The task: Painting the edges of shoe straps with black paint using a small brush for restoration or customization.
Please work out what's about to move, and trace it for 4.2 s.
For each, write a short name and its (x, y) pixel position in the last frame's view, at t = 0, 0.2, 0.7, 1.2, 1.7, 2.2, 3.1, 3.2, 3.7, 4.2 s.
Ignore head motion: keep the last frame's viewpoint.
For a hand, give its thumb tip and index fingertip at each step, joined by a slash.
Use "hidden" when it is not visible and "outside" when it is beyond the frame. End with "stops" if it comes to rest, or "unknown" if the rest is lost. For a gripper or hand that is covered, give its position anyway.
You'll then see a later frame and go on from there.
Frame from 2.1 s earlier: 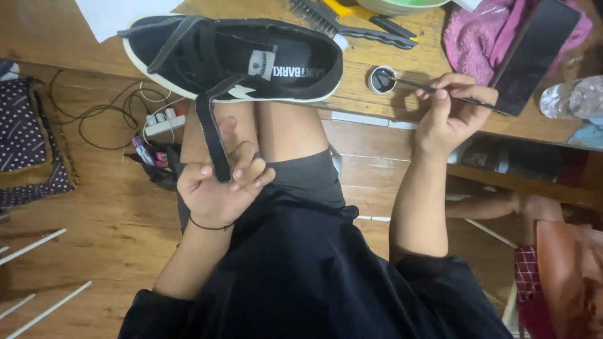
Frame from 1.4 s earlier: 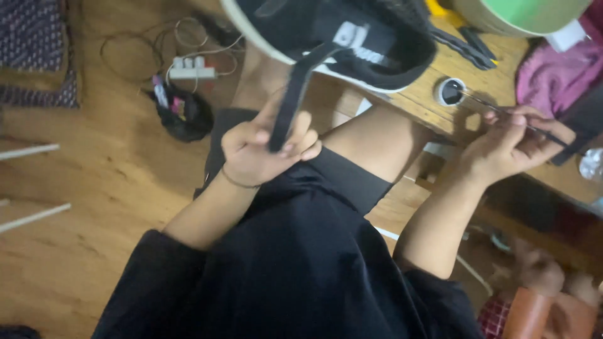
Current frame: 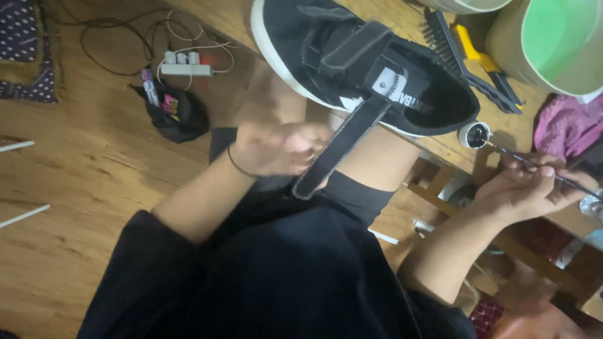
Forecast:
black sneaker with velcro straps: (363, 68) (363, 68) (363, 68) (367, 62) (366, 67) (362, 66) (348, 69) (350, 68) (368, 67) (367, 67)
thin black paintbrush: (541, 169) (542, 170) (538, 174) (530, 171) (527, 170) (544, 177) (541, 176) (548, 177) (578, 167) (488, 156)
left hand: (288, 143)/(328, 139) (326, 77)/(367, 134) (346, 72)/(398, 144) (363, 70)/(418, 127) (350, 125)/(365, 174) (343, 139)/(359, 174) (333, 138)/(370, 158) (336, 139)/(372, 157) (342, 134)/(380, 136) (338, 133)/(382, 143)
right hand: (548, 165)/(560, 174) (546, 164)/(557, 174) (545, 167)/(558, 179) (543, 171)/(558, 174) (544, 174)/(554, 176) (553, 172)/(575, 176) (544, 170)/(558, 181) (552, 169)/(564, 180) outside (511, 156)/(532, 161)

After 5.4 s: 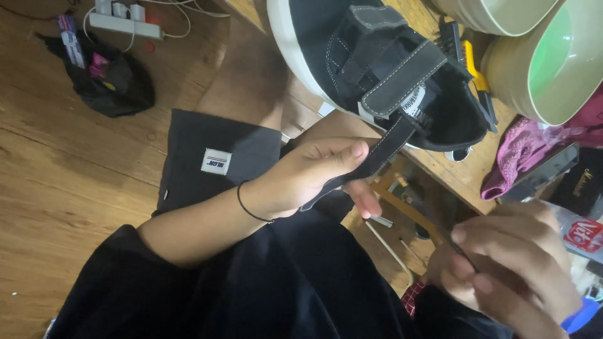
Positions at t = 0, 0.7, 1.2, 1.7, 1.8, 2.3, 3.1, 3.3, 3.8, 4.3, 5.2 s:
black sneaker with velcro straps: (379, 72) (379, 71) (380, 68) (385, 72) (384, 72) (381, 68) (392, 76) (393, 77) (390, 71) stops
thin black paintbrush: (462, 254) (444, 250) (484, 240) (549, 215) (556, 213) (516, 196) (558, 193) (545, 187) (511, 119) (516, 127) (511, 144)
left hand: (362, 149)/(392, 165) (363, 147)/(389, 163) (362, 146)/(399, 155) (360, 150)/(375, 191) (355, 151)/(382, 169) (349, 146)/(380, 153) (364, 148)/(392, 162) (364, 148)/(394, 155) (363, 145)/(392, 164) (364, 145)/(384, 176) (364, 143)/(386, 170)
right hand: (452, 264)/(471, 274) (428, 243)/(437, 245) (466, 225)/(485, 245) (579, 230)/(580, 224) (571, 220)/(590, 226) (519, 188)/(522, 196) (558, 194)/(558, 207) (574, 174)/(580, 186) (502, 108)/(528, 104) (495, 115)/(530, 115) (498, 134)/(521, 128)

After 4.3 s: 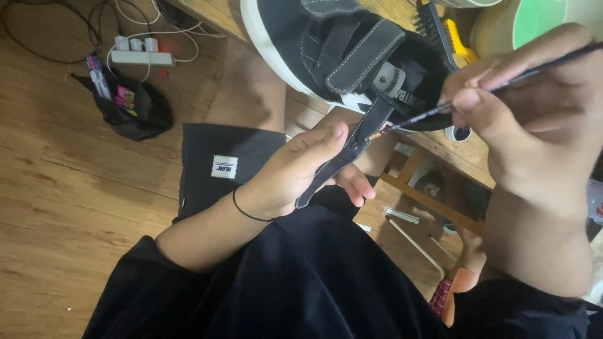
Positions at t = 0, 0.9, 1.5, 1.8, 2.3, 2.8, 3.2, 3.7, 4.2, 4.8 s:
thin black paintbrush: (486, 91) (481, 108) (481, 118) (481, 125) (483, 133) (482, 132) (488, 128) (486, 127) (490, 130) (491, 118)
left hand: (340, 130)/(368, 159) (340, 128)/(370, 153) (339, 129)/(361, 158) (339, 129)/(367, 154) (339, 129)/(356, 161) (339, 129)/(356, 162) (339, 128)/(367, 155) (340, 128)/(366, 154) (341, 127)/(366, 152) (341, 128)/(359, 157)
right hand: (463, 83)/(498, 77) (466, 100)/(490, 90) (470, 112)/(493, 108) (474, 119)/(494, 120) (469, 132)/(486, 135) (467, 129)/(481, 136) (477, 119)/(475, 132) (468, 125)/(497, 120) (466, 128)/(489, 128) (475, 112)/(501, 123)

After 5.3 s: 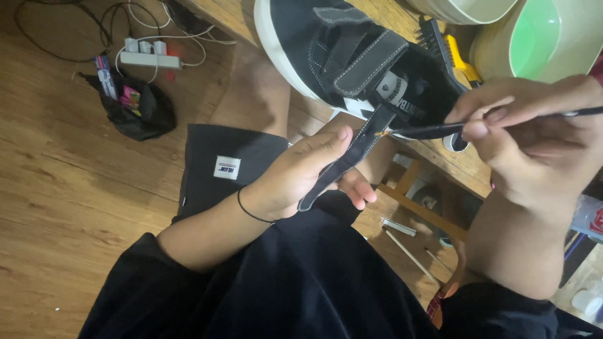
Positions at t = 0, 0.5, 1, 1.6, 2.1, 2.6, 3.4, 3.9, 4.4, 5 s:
thin black paintbrush: (490, 121) (494, 127) (493, 133) (493, 126) (496, 122) (508, 148) (519, 172) (523, 173) (546, 169) (500, 114)
left hand: (347, 131)/(367, 161) (346, 132)/(368, 160) (344, 133)/(375, 155) (346, 133)/(373, 158) (345, 134)/(357, 166) (344, 137)/(377, 144) (337, 137)/(367, 137) (340, 137)/(368, 136) (344, 138)/(365, 166) (348, 138)/(378, 153)
right hand: (476, 115)/(504, 122) (477, 123)/(505, 131) (471, 131)/(480, 146) (482, 115)/(511, 114) (485, 109)/(516, 109) unknown

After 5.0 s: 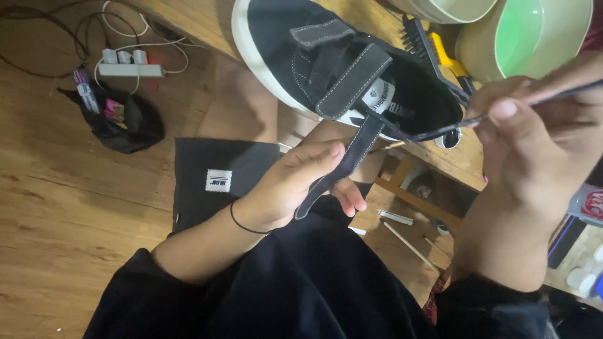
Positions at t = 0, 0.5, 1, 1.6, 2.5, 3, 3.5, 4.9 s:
thin black paintbrush: (490, 116) (491, 100) (492, 100) (495, 111) (492, 122) (493, 109) (542, 167) hidden
left hand: (338, 149)/(370, 161) (338, 148)/(373, 165) (339, 147)/(369, 170) (339, 148)/(370, 171) (340, 147)/(366, 176) (340, 148)/(366, 175) (332, 153)/(365, 168) (330, 150)/(357, 172)
right hand: (547, 108)/(549, 118) (527, 93)/(534, 99) (497, 97)/(519, 101) (491, 104)/(524, 103) (483, 111)/(512, 110) (483, 98)/(515, 96) (562, 185)/(565, 178) unknown

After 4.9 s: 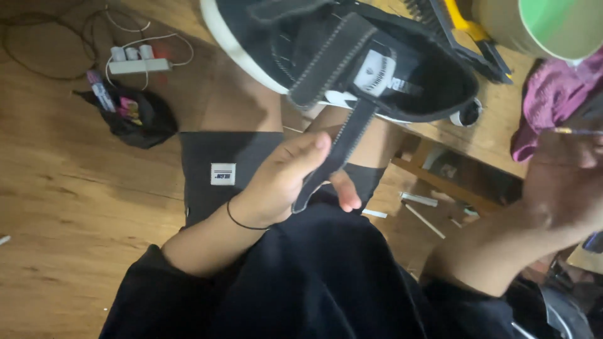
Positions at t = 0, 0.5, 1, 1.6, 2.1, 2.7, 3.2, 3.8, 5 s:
black sneaker with velcro straps: (339, 53) (334, 50) (329, 47) stops
thin black paintbrush: hidden (504, 125) (504, 129) (499, 128) (500, 128) (500, 139) (499, 130) (487, 148) (587, 141)
left hand: (325, 138)/(358, 161) (331, 139)/(361, 182) (327, 136)/(356, 190) (327, 135)/(358, 186) (326, 134)/(357, 189) (326, 133)/(354, 192) (327, 134)/(356, 192) (329, 134)/(355, 191) (324, 138)/(346, 192)

